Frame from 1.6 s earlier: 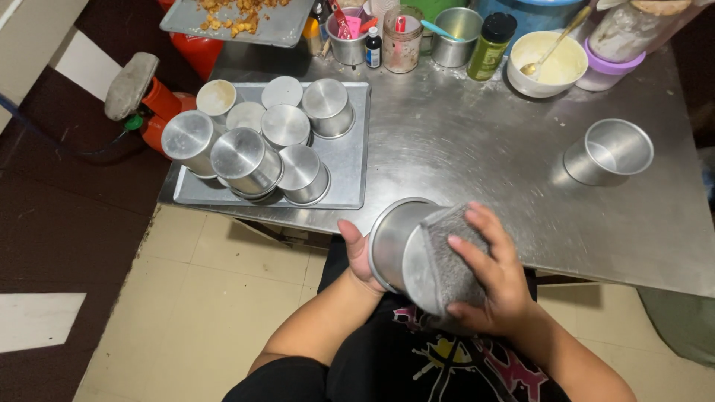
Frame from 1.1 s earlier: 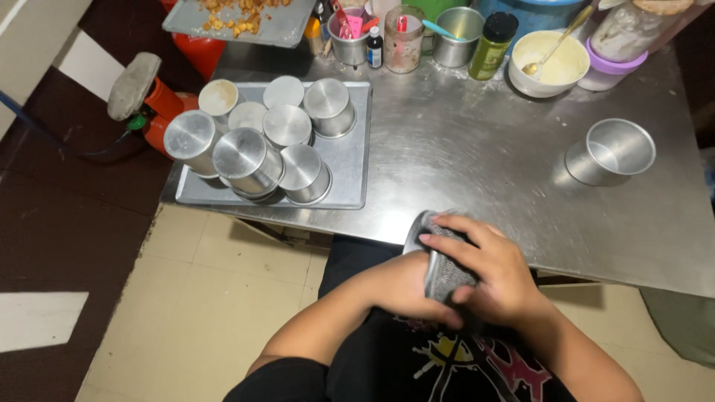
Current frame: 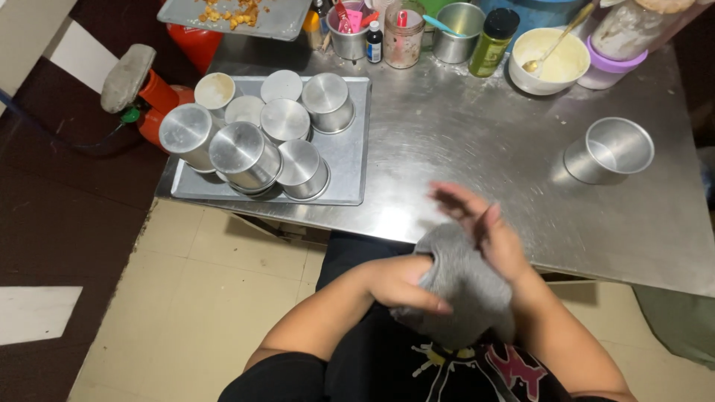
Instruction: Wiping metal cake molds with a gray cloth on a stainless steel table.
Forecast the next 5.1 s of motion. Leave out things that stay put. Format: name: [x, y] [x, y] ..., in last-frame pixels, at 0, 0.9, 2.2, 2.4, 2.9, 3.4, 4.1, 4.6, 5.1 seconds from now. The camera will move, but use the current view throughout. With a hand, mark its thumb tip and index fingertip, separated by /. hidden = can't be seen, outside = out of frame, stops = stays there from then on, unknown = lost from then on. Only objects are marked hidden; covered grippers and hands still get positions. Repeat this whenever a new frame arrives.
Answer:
large round aluminum cake mold: [452, 279] [424, 211] [423, 210] [420, 217] [432, 211] [435, 230] [403, 183] [437, 248] [434, 253]
gray cloth: [460, 285] [429, 213] [437, 213] [440, 227] [447, 218] [445, 242] [451, 229] [457, 197] [420, 238]
left hand: [444, 310]/[465, 293] [458, 270]/[453, 199] [403, 196]/[440, 198] [379, 213]/[429, 196] [414, 214]/[446, 221] [427, 260]/[453, 251] [365, 201]/[406, 169] [409, 237]/[436, 228] [408, 211]/[436, 218]
right hand: [494, 213]/[439, 185] [455, 243]/[461, 201] [427, 274]/[427, 256] [438, 266]/[458, 223] [431, 275]/[434, 253] [450, 240]/[444, 216] [443, 276]/[462, 207] [495, 240]/[492, 208] [434, 322]/[414, 275]

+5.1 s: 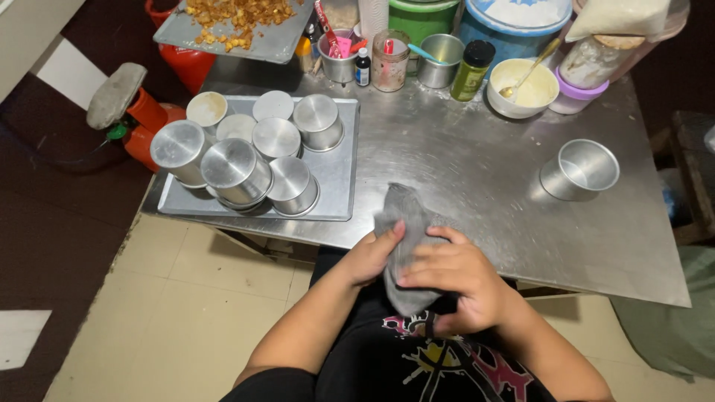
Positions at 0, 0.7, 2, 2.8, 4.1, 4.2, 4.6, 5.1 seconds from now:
large round aluminum cake mold: [425, 262] [417, 232] [414, 217] [414, 211] [433, 222] [438, 222] [429, 238] [426, 251]
gray cloth: [411, 248] [417, 234] [426, 223] [435, 224] [447, 266] [448, 260] [433, 267] [462, 247]
left hand: [399, 223]/[425, 230] [415, 252]/[430, 223] [410, 229]/[426, 209] [413, 231]/[435, 216] [406, 251]/[414, 202] [421, 268]/[420, 200] [402, 230]/[416, 186] [408, 219]/[420, 198]
right hand: [427, 327]/[407, 282] [427, 259]/[439, 226] [454, 256]/[464, 213] [451, 247]/[464, 203] [461, 243]/[452, 220] [469, 232]/[453, 218] [427, 276]/[425, 242] [418, 275]/[409, 256]

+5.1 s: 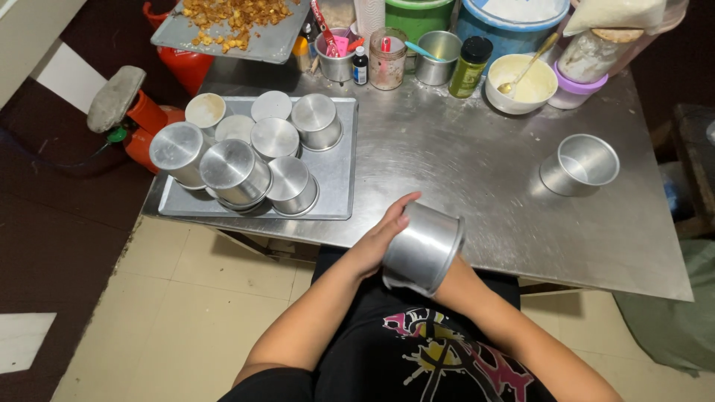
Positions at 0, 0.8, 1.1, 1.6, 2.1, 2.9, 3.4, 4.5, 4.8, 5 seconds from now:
large round aluminum cake mold: [423, 248] [436, 232] [439, 236] [429, 236] [431, 241] [432, 240] [431, 239] [428, 274] [434, 259] [427, 223]
gray cloth: [460, 243] [422, 276] [404, 285] [404, 286] [431, 288] [402, 288] [412, 294] [471, 262] [430, 256] [426, 227]
left hand: [404, 216]/[416, 195] [425, 238]/[417, 199] [422, 233]/[417, 196] [421, 235]/[413, 188] [424, 258]/[412, 197] [422, 242]/[423, 198] [423, 233]/[416, 195] [421, 246]/[432, 247] [431, 240]/[436, 244] [406, 214]/[428, 219]
right hand: [417, 272]/[407, 254] [429, 274]/[422, 248] [420, 270]/[412, 240] [413, 273]/[404, 252] [423, 280]/[411, 257] [405, 281]/[395, 255] [409, 282]/[405, 245] [453, 259]/[445, 236] [428, 263]/[424, 219] [414, 263]/[423, 232]

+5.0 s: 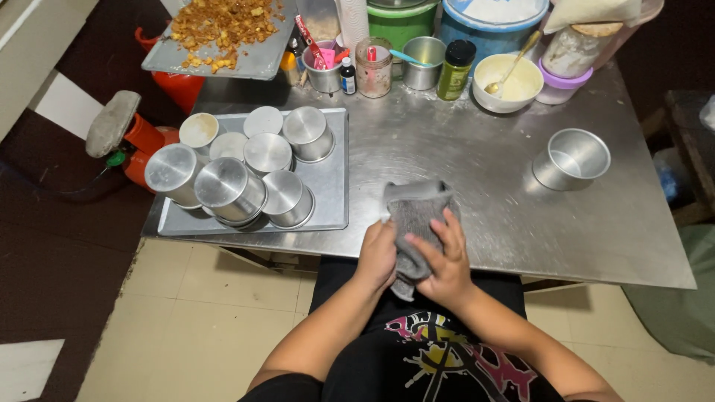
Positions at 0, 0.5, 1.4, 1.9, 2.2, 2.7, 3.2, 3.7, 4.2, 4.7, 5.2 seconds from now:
large round aluminum cake mold: [420, 223] [436, 220] [436, 279] [516, 149] [584, 123] [580, 121] [586, 125] [586, 125] hidden hidden hidden
gray cloth: [418, 227] [446, 261] [482, 262] [515, 194] [562, 157] [573, 150] [516, 186] [517, 209] [499, 205] [446, 193] [457, 211]
small round aluminum cake mold: [227, 186] [227, 186] [227, 186] [227, 186] [227, 186] [227, 186] [227, 186] [232, 179] [105, 272] stops
left hand: [398, 215]/[420, 219] [424, 231]/[441, 233] [404, 285]/[416, 270] [362, 204]/[365, 193] [335, 205]/[342, 201] [324, 203]/[331, 200] [300, 189]/[294, 179] [340, 222]/[323, 191] [290, 234]/[280, 216] [324, 213]/[272, 195] [319, 226]/[257, 210]
right hand: [408, 263]/[415, 232] [421, 263]/[424, 231] [443, 243]/[435, 220] [537, 186]/[539, 173] [585, 159]/[577, 140] [620, 148]/[628, 113] [530, 185]/[529, 159] [486, 223]/[493, 203] [493, 219]/[494, 207] [423, 212]/[418, 202] [437, 225]/[428, 212]

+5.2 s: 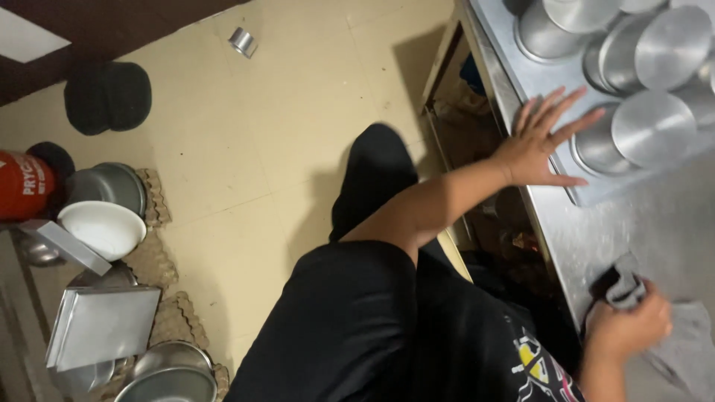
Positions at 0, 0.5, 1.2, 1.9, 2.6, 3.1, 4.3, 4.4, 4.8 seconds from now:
gray cloth: [659, 329] hidden hidden [396, 304] [323, 401] outside outside outside outside
small round aluminum cake mold: [242, 42] [242, 42] [242, 42] [242, 42] [242, 42] outside outside outside outside
left hand: [586, 191]/[600, 116] [304, 161]/[285, 140] [238, 334]/[228, 326] [152, 351]/[141, 335] [353, 184]/[360, 175] [417, 208]/[415, 204] outside outside outside
right hand: [618, 307]/[633, 292] [571, 296]/[590, 290] [436, 257]/[441, 233] [384, 285]/[392, 283] [337, 397]/outside outside outside outside outside

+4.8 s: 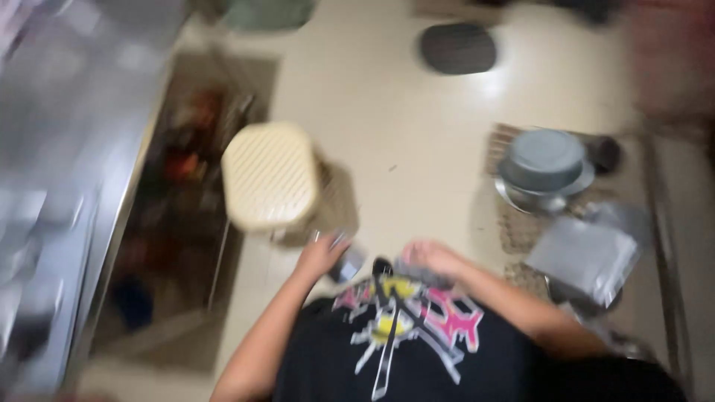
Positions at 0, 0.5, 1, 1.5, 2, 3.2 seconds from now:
gray cloth: [422, 272] [395, 248] [405, 243] [553, 154] [325, 258] [252, 353]
small round aluminum cake mold: [344, 261] [356, 277] [358, 242] [312, 209] [310, 263] [249, 361]
left hand: [348, 244]/[339, 242] [350, 259]/[351, 255] [363, 238]/[359, 222] [303, 213]/[302, 196] [292, 247]/[301, 258] [245, 353]/[242, 351]
right hand: [407, 254]/[404, 252] [419, 255]/[426, 251] [409, 275]/[408, 272] [491, 170]/[501, 169] [325, 293]/[306, 276] [329, 313]/[302, 294]

